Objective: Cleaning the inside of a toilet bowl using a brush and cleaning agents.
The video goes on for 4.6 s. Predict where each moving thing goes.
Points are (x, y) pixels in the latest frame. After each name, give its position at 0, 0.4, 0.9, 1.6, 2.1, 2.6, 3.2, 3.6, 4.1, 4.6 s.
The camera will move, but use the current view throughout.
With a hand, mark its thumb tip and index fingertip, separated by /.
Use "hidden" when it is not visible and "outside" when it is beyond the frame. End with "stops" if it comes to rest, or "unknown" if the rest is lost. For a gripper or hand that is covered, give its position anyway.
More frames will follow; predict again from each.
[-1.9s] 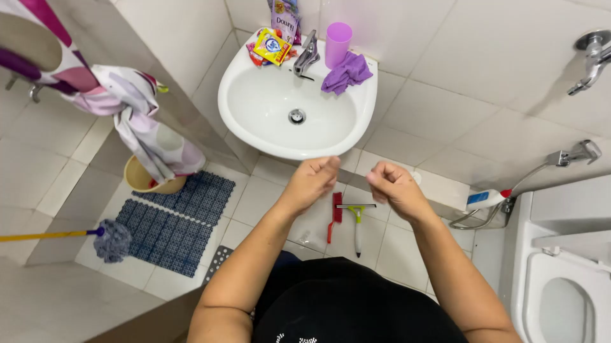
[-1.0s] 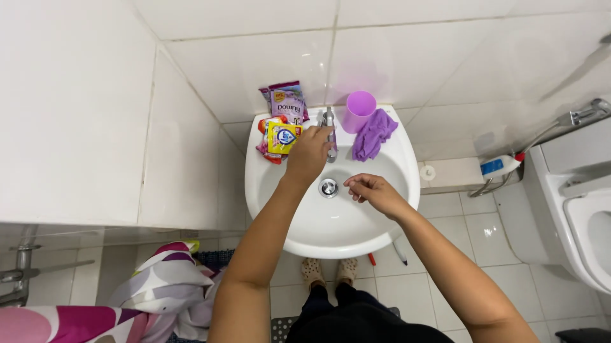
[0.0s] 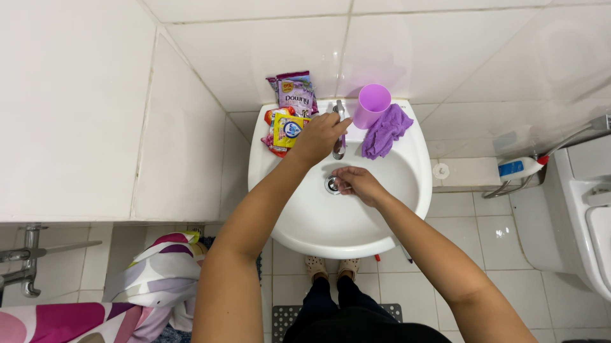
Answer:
purple plastic cup: (371, 105) (371, 105) (371, 105) (371, 105) (371, 105) (371, 105) (372, 103) (350, 172) (344, 157) (344, 159)
purple cloth: (386, 131) (386, 131) (386, 131) (382, 140) (331, 174) (338, 171) (344, 178) (349, 181) stops
left hand: (338, 132)/(351, 119) (323, 135)/(324, 138) (346, 173)/(345, 160) (348, 169)/(343, 170) (305, 170)/(309, 164) (345, 167)/(338, 167) (341, 157)/(340, 160) (361, 188)/(351, 160) (353, 169)/(332, 142) (354, 171)/(336, 148)
right hand: (340, 173)/(333, 175) (333, 164)/(328, 161) (326, 167)/(333, 156) (385, 154)/(383, 146) (339, 161)/(343, 162) (348, 152)/(339, 155) (370, 120)/(378, 106) (348, 183)/(355, 163) (355, 134)/(366, 110) (355, 117)/(355, 110)

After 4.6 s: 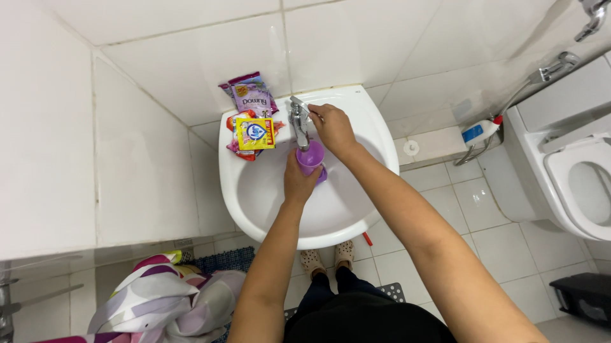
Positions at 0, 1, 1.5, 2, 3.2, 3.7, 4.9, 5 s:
purple plastic cup: (309, 157) (308, 160) (309, 159) (307, 161) (524, 212) outside outside outside
chrome sink faucet lever: (302, 106) (302, 106) (302, 106) (298, 109) (417, 127) hidden hidden hidden
left hand: (321, 167)/(300, 148) (318, 168)/(298, 149) (317, 168)/(298, 149) (319, 168)/(301, 151) (546, 234)/(534, 200) outside outside outside
right hand: (310, 115)/(309, 108) (313, 117)/(315, 108) (316, 117)/(315, 108) (306, 124)/(306, 116) (526, 231)/(522, 206) outside outside outside

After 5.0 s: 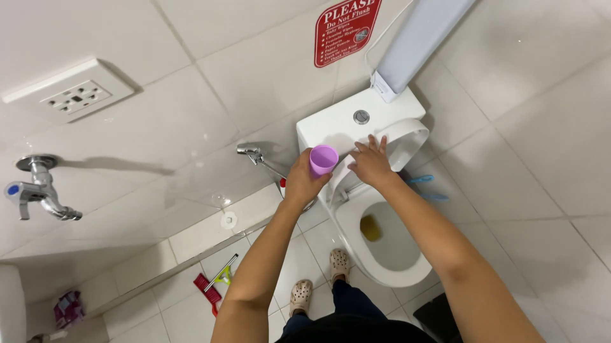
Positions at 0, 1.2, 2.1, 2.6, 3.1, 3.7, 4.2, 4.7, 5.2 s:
purple plastic cup: (323, 161) (336, 177) (302, 266) outside outside outside outside outside outside
left hand: (330, 175)/(314, 148) (337, 191)/(322, 161) (313, 262)/(300, 233) (339, 334)/(336, 301) (352, 338)/(334, 304) outside outside outside outside
right hand: (351, 164)/(350, 151) (369, 203)/(365, 193) (319, 300)/(313, 290) outside/(343, 331) (360, 340)/(357, 322) outside outside outside outside

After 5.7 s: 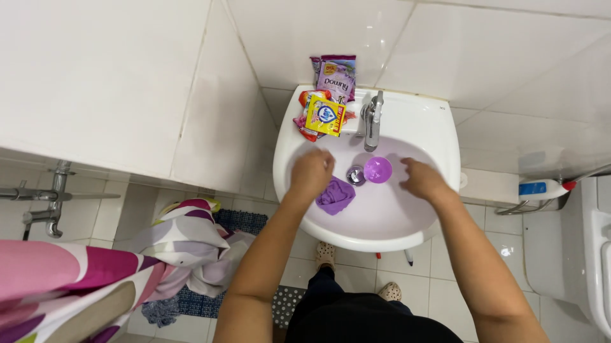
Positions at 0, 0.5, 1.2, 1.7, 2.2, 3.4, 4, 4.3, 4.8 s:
yellow Joy sachet: (326, 115) (333, 92) (410, 119) stops
orange Tide wrapper: (349, 116) (349, 116) (326, 109) (356, 124) (376, 151) (404, 140) (408, 141) (421, 142) (413, 159)
orange and pink Surf sachet: (305, 121) (305, 121) (305, 121) (323, 100) (315, 109) stops
left hand: (333, 163)/(331, 162) (329, 94)/(327, 88) (321, 124)/(313, 120) (319, 120)/(324, 112) (378, 167)/(377, 138) (404, 164)/(413, 125) (402, 155)/(412, 127) (407, 148)/(423, 139) (407, 172)/(393, 171)
right hand: (402, 185)/(402, 159) (339, 108)/(338, 76) (361, 122)/(358, 107) (377, 115)/(375, 114) (389, 142)/(387, 145) (429, 134)/(428, 136) (426, 136)/(419, 137) (439, 136)/(433, 141) (443, 144)/(437, 151)

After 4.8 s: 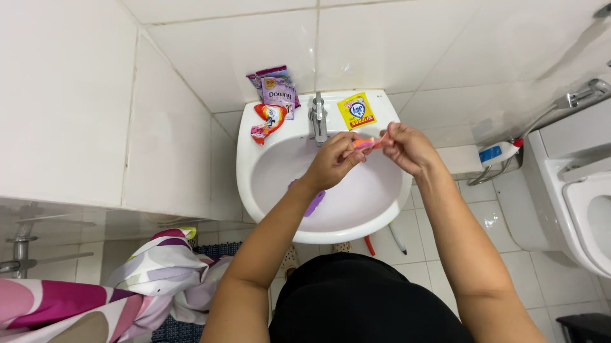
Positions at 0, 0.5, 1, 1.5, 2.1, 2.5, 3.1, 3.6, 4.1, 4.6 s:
yellow Joy sachet: (356, 111) (356, 111) (356, 111) (356, 111) (360, 103) (347, 95) (336, 97) stops
orange Tide wrapper: (368, 144) (360, 168) (337, 162) (287, 130) hidden hidden (330, 138) (294, 108) hidden hidden
white ridged soap bar: hidden (365, 158) (345, 147) (415, 93) (389, 123) (391, 115) (374, 105) stops
orange and pink Surf sachet: (268, 122) (268, 122) (268, 122) (268, 122) (268, 122) (268, 122) (268, 122) (270, 111) (276, 112) (281, 111)
left hand: (362, 156)/(350, 158) (352, 158)/(356, 152) (326, 139)/(331, 143) (278, 132)/(277, 132) (370, 115)/(361, 104) (353, 108)/(348, 106) (335, 140)/(332, 134) (270, 118)/(254, 107) (253, 121)/(254, 98) (270, 136)/(274, 112)
right hand: (391, 124)/(388, 132) (373, 143)/(370, 144) (346, 156)/(349, 145) (430, 96)/(432, 94) (398, 136)/(398, 124) (394, 133)/(397, 118) (345, 133)/(340, 124) (295, 109)/(302, 107) (281, 120)/(282, 114) (293, 86)/(307, 60)

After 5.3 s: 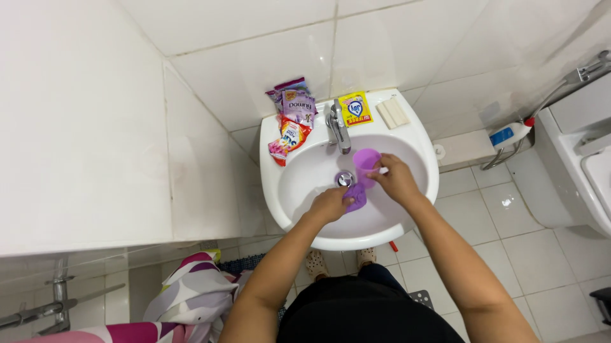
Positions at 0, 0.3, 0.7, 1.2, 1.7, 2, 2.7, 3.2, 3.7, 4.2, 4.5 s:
purple plastic cup: (368, 166) (377, 115) (360, 94) (378, 89) (352, 92) (364, 92) (366, 93) (369, 96) (371, 161) (337, 170) (340, 163)
purple cloth: (355, 197) (359, 185) (370, 183) (381, 190) (382, 190) (377, 185) (377, 179) (372, 193) stops
left hand: (353, 201)/(349, 195) (355, 181)/(353, 183) (375, 185)/(368, 180) (385, 194)/(382, 188) (388, 196)/(383, 189) (379, 187)/(373, 180) (382, 176)/(378, 179) (377, 163)/(377, 164) (393, 186)/(366, 156) (355, 182)/(332, 163) (359, 182)/(331, 155)
right hand: (368, 174)/(375, 168) (378, 129)/(385, 124) (368, 106)/(373, 90) (386, 102)/(393, 94) (361, 108)/(366, 101) (368, 104)/(378, 99) (367, 106)/(377, 92) (374, 112)/(381, 101) (384, 173)/(385, 157) (384, 114)/(388, 96) (391, 138)/(400, 104)

